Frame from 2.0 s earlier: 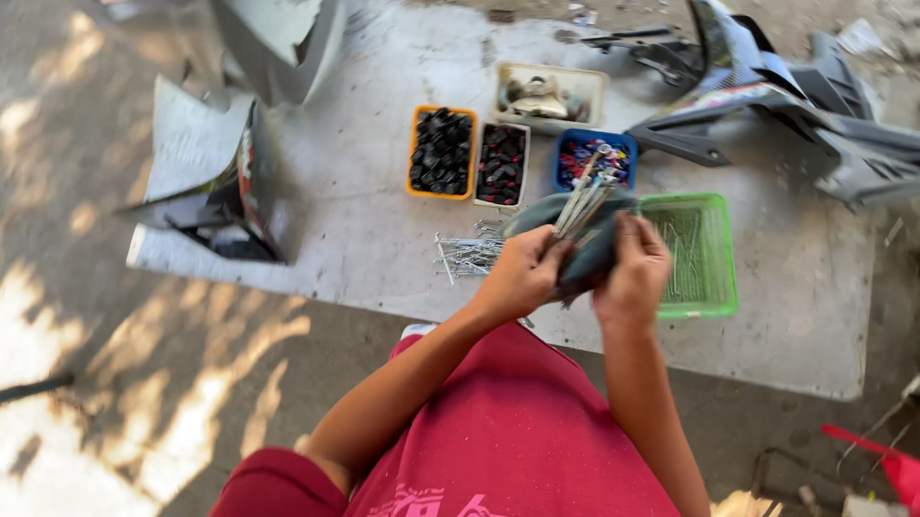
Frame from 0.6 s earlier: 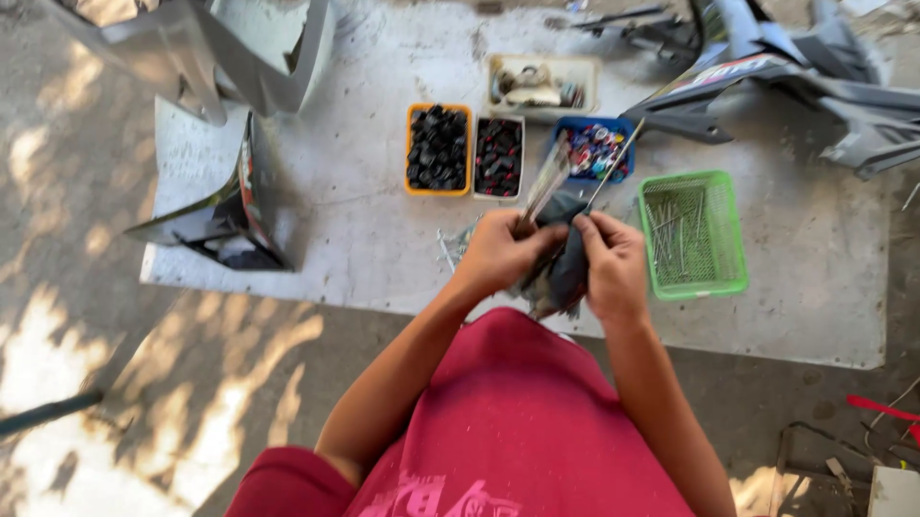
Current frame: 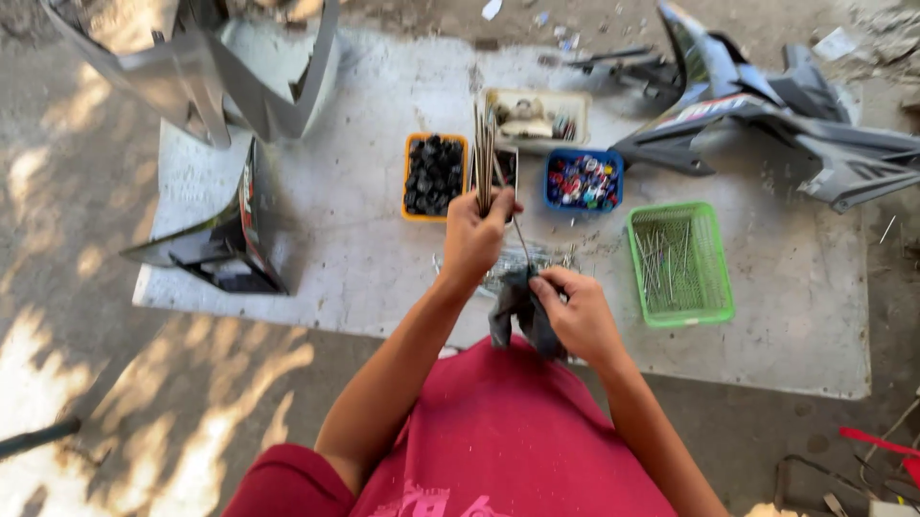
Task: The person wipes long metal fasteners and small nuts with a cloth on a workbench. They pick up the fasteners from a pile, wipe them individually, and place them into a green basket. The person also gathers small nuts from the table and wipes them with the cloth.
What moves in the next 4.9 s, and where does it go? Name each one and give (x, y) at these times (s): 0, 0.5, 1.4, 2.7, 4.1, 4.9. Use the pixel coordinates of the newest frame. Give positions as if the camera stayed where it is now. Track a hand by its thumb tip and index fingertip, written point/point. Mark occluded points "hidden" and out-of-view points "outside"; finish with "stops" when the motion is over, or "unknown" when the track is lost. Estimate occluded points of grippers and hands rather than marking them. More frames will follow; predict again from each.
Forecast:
dark grey-green cloth: (523, 310) (539, 349) (535, 270) (663, 242) (648, 298) (552, 283)
bunch of long metal spokes: (483, 169) (455, 221) (507, 190) (561, 260) (563, 238) (519, 188)
single metal spoke: (517, 233) (493, 259) (526, 207) (602, 251) hidden hidden
left hand: (514, 193)/(524, 211) (470, 205)/(478, 235) (536, 209)/(551, 225) (568, 287)/(552, 311) (571, 233)/(576, 233) (535, 181)/(537, 200)
right hand: (536, 282)/(529, 287) (542, 309)/(535, 330) (546, 280)/(539, 254) (737, 228)/(731, 222) (651, 257)/(650, 261) (560, 252)/(558, 254)

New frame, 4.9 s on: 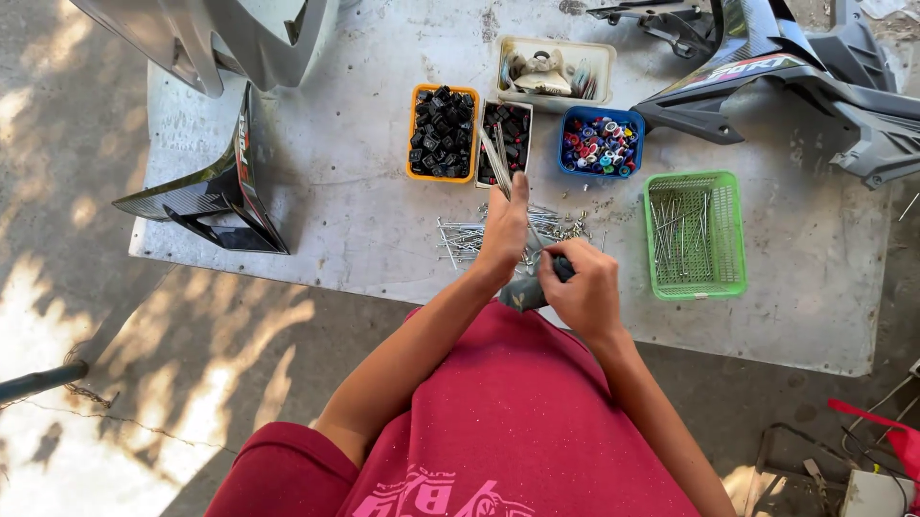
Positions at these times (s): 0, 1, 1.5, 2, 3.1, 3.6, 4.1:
dark grey-green cloth: (535, 286) (541, 266) (547, 252) (565, 241) (550, 274) (585, 326) (654, 319)
bunch of long metal spokes: (505, 180) (539, 231) (553, 261) (519, 227) (401, 132) (540, 184) (514, 238)
single metal spoke: (533, 234) (553, 203) (570, 215) (535, 296) (455, 207) (587, 265) (682, 228)
left hand: (522, 175)/(525, 192) (536, 263)/(526, 274) (525, 286)/(524, 300) (530, 254)/(514, 263) (424, 132)/(448, 172) (563, 180)/(559, 194) (522, 230)/(528, 229)
right hand: (545, 253)/(542, 255) (556, 238)/(558, 219) (569, 225)/(568, 209) (583, 205)/(581, 194) (559, 250)/(562, 246) (601, 284)/(591, 289) (687, 261)/(702, 282)

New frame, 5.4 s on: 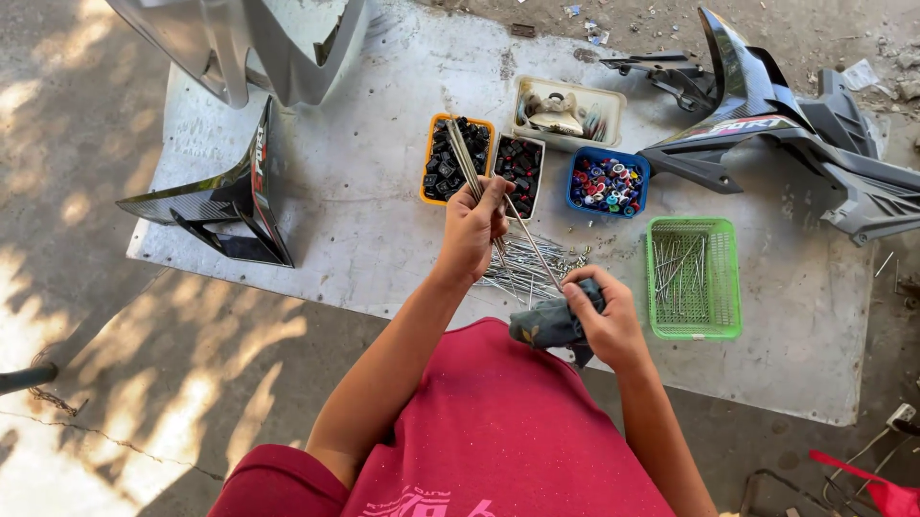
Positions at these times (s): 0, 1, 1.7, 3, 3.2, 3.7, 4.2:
dark grey-green cloth: (553, 322) (519, 326) (600, 263) (669, 344) (675, 326) (576, 306) (553, 319)
bunch of long metal spokes: (469, 172) (485, 179) (578, 275) (577, 267) (568, 255) (560, 232) (518, 186)
single metal spoke: (533, 244) (517, 248) (633, 225) (695, 269) hidden hidden hidden
left hand: (500, 179)/(512, 188) (514, 188)/(526, 205) (571, 281)/(571, 281) (584, 272)/(595, 265) (575, 253)/(584, 251) (567, 230)/(581, 229) (549, 207)/(555, 213)
right hand: (567, 288)/(559, 288) (532, 313)/(512, 320) (638, 223)/(625, 223) (687, 287)/(701, 302) (666, 285)/(685, 290) (572, 281)/(571, 278) (554, 292)/(550, 295)

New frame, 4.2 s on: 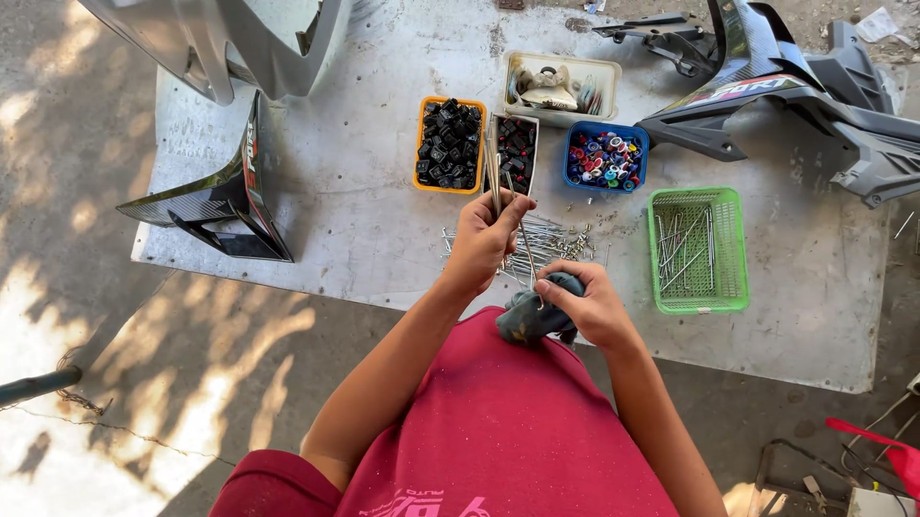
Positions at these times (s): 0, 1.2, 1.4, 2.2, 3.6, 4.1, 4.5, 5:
dark grey-green cloth: (536, 313) (549, 294) (567, 277) (606, 252) (559, 292) (585, 332) (616, 298) (671, 321)
bunch of long metal spokes: (492, 180) (548, 217) (542, 214) (545, 265) (540, 225) (486, 81) (637, 164) (575, 216)
single metal spoke: (523, 237) (564, 245) (590, 216) (676, 179) (578, 204) (540, 152) (647, 223) (689, 248)
left hand: (525, 200)/(531, 205) (558, 226)/(553, 253) (561, 235)/(568, 232) (543, 273)/(552, 270) (564, 270)/(556, 250) (521, 94)/(546, 117) (658, 177)/(671, 189) (580, 214)/(590, 211)
right hand: (536, 285)/(532, 289) (556, 257)/(545, 253) (593, 231)/(580, 227) (670, 198)/(656, 185) (584, 239)/(562, 254) (586, 318)/(582, 340) (639, 247)/(627, 262) (690, 274)/(702, 287)

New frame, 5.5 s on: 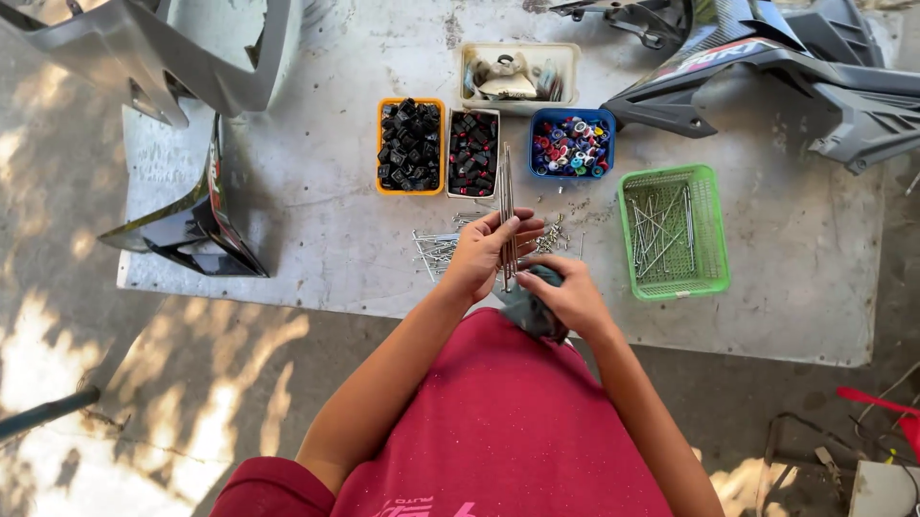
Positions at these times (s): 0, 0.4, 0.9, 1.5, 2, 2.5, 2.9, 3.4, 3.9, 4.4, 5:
dark grey-green cloth: (533, 306) (483, 314) (440, 315) (405, 366) (453, 351) (427, 359) (414, 360) (405, 380) (423, 358) (413, 345) (497, 289)
bunch of long metal spokes: (507, 215) (448, 217) (393, 208) (299, 223) (364, 255) (390, 252) (413, 272) (348, 243) (311, 210) (387, 265) (436, 309)
single metal spoke: hidden (462, 224) (445, 205) (366, 282) (413, 375) (421, 378) (428, 380) (397, 319) (362, 250) (396, 360) (502, 284)
left hand: (513, 218)/(525, 212) (453, 215)/(472, 210) (406, 223)/(424, 225) (335, 238)/(347, 237) (387, 283)/(396, 287) (422, 274)/(425, 278) (426, 296)/(425, 306) (379, 272)/(387, 278) (341, 220)/(353, 230) (421, 281)/(415, 290) (438, 319)/(436, 345)
right hand: (521, 278)/(520, 267) (478, 275)/(477, 275) (450, 271)/(451, 267) (398, 336)/(395, 337) (483, 319)/(465, 296) (425, 332)/(414, 329) (423, 315)/(410, 307) (402, 347)/(395, 338) (428, 321)/(418, 318) (402, 315)/(399, 303) (562, 249)/(557, 264)

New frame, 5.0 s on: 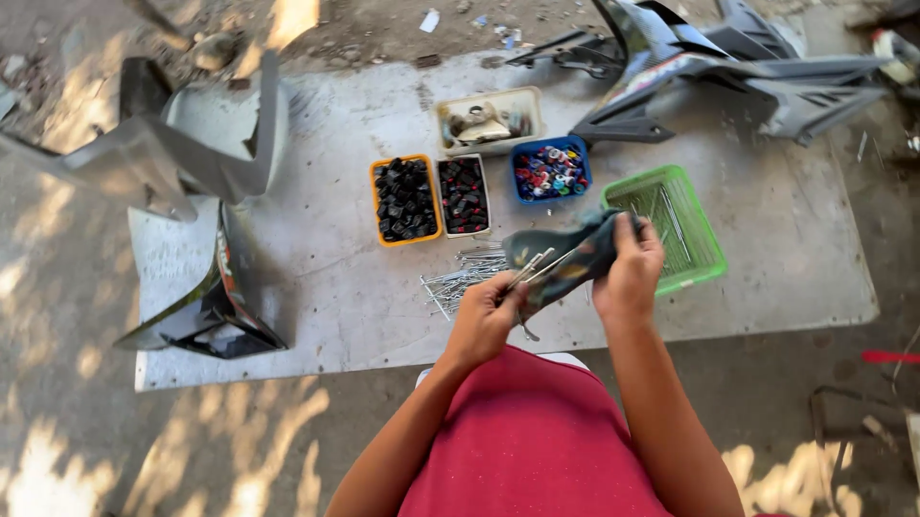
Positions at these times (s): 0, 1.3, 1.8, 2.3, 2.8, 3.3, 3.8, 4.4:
dark grey-green cloth: (568, 258) (585, 299) (555, 286) (532, 284) (531, 289) (523, 275) (528, 272) (532, 247)
bunch of long metal spokes: (523, 279) (528, 248) (509, 224) (530, 237) (526, 276) (493, 267) (525, 324) (471, 261)
single metal spoke: hidden hidden (564, 194) (564, 170) (520, 199) (495, 205) (515, 259) (491, 237)
left hand: (526, 288)/(530, 310) (534, 237)/(543, 230) (522, 231)/(534, 233) (530, 257)/(531, 257) (501, 286)/(501, 286) (484, 284)/(484, 280) (503, 338)/(497, 334) (476, 273)/(477, 301)
right hand: (622, 209)/(620, 222) (575, 275)/(568, 274) (558, 245)/(550, 255) (552, 234)/(532, 241) (526, 252)/(522, 232) (496, 241)/(493, 209) (513, 247)/(511, 236) (553, 232)/(557, 203)

